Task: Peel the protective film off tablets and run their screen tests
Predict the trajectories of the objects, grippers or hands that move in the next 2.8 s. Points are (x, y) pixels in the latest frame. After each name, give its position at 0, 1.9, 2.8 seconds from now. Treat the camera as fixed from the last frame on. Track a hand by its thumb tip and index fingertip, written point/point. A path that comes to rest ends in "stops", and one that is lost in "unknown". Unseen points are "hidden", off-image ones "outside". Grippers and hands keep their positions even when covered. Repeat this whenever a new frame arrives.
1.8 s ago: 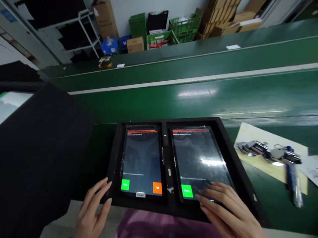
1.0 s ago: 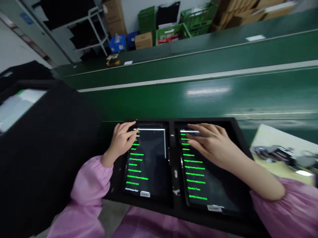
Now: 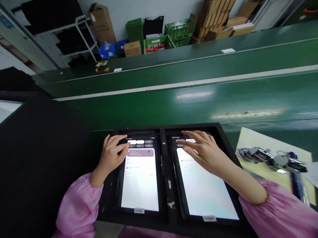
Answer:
black foam tray with two tablets: (169, 176) (169, 164) (226, 113)
left hand: (126, 145)/(131, 145) (102, 194)/(95, 186) (129, 137)/(128, 141)
right hand: (183, 147)/(177, 144) (254, 218)/(253, 201) (199, 138)/(196, 138)

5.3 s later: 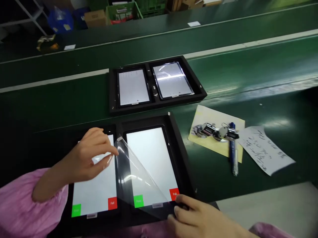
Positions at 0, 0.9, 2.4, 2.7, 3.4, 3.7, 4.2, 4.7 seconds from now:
clear protective film: (142, 182) (145, 123) (153, 163) stops
clear protective film: (94, 180) (94, 180) hidden (62, 194) (90, 171) (84, 142) (87, 131) (83, 127)
left hand: (108, 151)/(116, 156) (108, 136)/(110, 131) unknown
right hand: outside/(172, 236) (158, 113)/(159, 114) unknown

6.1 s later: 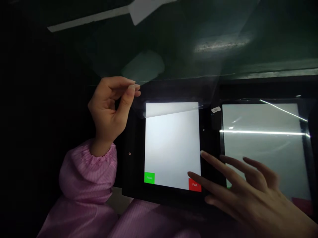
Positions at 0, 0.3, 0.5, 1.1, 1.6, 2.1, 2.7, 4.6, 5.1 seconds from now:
clear protective film: (174, 59) (178, 97) (171, 158) (177, 234) (179, 230) (169, 149) stops
left hand: (136, 85)/(135, 83) (134, 142)/(145, 140) (145, 198)/(158, 173) outside outside (137, 157)/(144, 143) (146, 168)/(143, 155) unknown
right hand: (217, 190)/(192, 172) (225, 129)/(212, 105) (185, 133)/(186, 144) outside outside (234, 161)/(217, 143) (279, 206)/(273, 192) (191, 107)/(206, 100) (194, 101)/(212, 94)

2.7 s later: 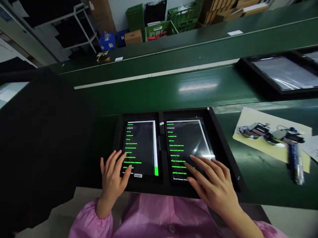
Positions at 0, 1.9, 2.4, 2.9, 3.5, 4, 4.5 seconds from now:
right hand: (191, 172)/(188, 165) (155, 126)/(164, 123) (154, 122)/(165, 120) (174, 128)/(173, 122) (199, 177)/(190, 171) (174, 155)/(175, 153) (174, 125)/(174, 124)

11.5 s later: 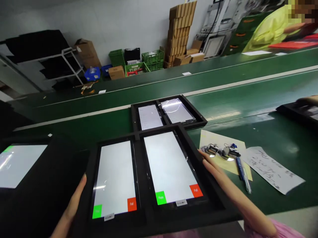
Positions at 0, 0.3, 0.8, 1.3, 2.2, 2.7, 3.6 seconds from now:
clear protective film: (171, 167) (168, 167) (168, 163) (164, 134) (164, 122) (174, 127) (182, 212)
left hand: (87, 173)/(94, 163) (115, 157)/(117, 154) (162, 215)/(153, 198) (148, 132)/(146, 134) (149, 126)/(146, 127) (150, 153)/(156, 146) (126, 141)/(125, 141)
right hand: (203, 159)/(194, 148) (171, 170)/(167, 168) (164, 201)/(169, 207) (214, 148)/(212, 150) (206, 179)/(206, 166) (194, 143)/(184, 135) outside

